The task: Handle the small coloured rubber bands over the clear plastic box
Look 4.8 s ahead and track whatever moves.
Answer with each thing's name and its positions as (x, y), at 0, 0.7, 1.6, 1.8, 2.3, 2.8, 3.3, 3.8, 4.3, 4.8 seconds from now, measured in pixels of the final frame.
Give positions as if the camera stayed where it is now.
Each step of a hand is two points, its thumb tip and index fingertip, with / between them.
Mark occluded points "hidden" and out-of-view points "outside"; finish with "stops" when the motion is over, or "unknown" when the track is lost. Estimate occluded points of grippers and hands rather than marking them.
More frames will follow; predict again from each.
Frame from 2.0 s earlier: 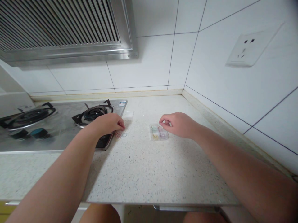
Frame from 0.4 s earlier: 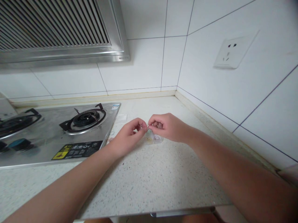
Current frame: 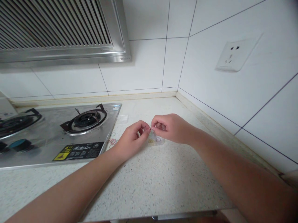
left hand: (149, 130)/(150, 132) (149, 134)/(150, 136) (145, 134)/(146, 134) (146, 130)/(147, 132) (150, 128)/(149, 131) (150, 127)/(149, 133) (149, 126)/(148, 135) (151, 126)/(150, 139) (154, 130)/(150, 137) (152, 129)/(148, 135)

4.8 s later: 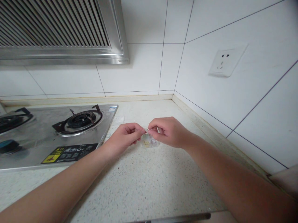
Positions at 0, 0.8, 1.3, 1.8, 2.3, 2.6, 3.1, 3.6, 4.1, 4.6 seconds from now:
left hand: (147, 130)/(143, 137) (147, 133)/(145, 138) (146, 132)/(144, 138) (145, 132)/(144, 137) (146, 131)/(143, 137) (146, 130)/(143, 137) (146, 130)/(147, 133) (146, 132)/(147, 133) (146, 130)/(146, 130) (146, 134)/(146, 129)

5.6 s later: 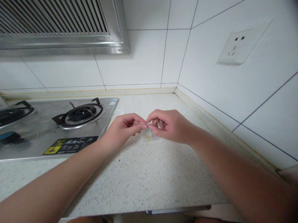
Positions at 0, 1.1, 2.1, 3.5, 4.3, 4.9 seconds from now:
left hand: (148, 127)/(146, 125) (148, 127)/(144, 131) (146, 120)/(142, 134) (147, 125)/(146, 128) (145, 121)/(145, 126) (147, 124)/(146, 130)

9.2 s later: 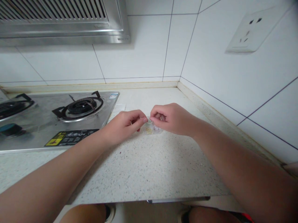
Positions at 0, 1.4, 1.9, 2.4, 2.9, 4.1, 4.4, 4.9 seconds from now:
pinkish-red rubber band: hidden hidden (108, 129) (108, 129) (108, 129) (112, 126) (113, 125) (117, 121)
left hand: (147, 120)/(145, 125) (140, 120)/(138, 123) (129, 113)/(126, 115) (116, 115)/(114, 116) (109, 127)/(109, 128) unknown
right hand: (152, 120)/(154, 121) (158, 117)/(159, 118) (159, 117)/(159, 119) (158, 118)/(159, 119) (158, 118)/(159, 119) (157, 120)/(158, 121) stops

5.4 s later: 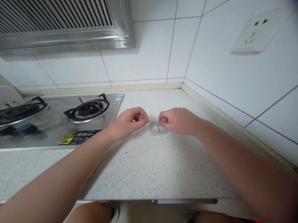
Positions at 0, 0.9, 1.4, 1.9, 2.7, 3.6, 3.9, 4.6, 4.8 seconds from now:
left hand: (148, 120)/(146, 122) (153, 120)/(151, 121) stops
right hand: (160, 122)/(162, 123) (155, 125)/(158, 122) (157, 121)/(159, 121) (157, 121)/(158, 122) (158, 122)/(157, 122) (159, 122)/(157, 122) (157, 122)/(157, 122) stops

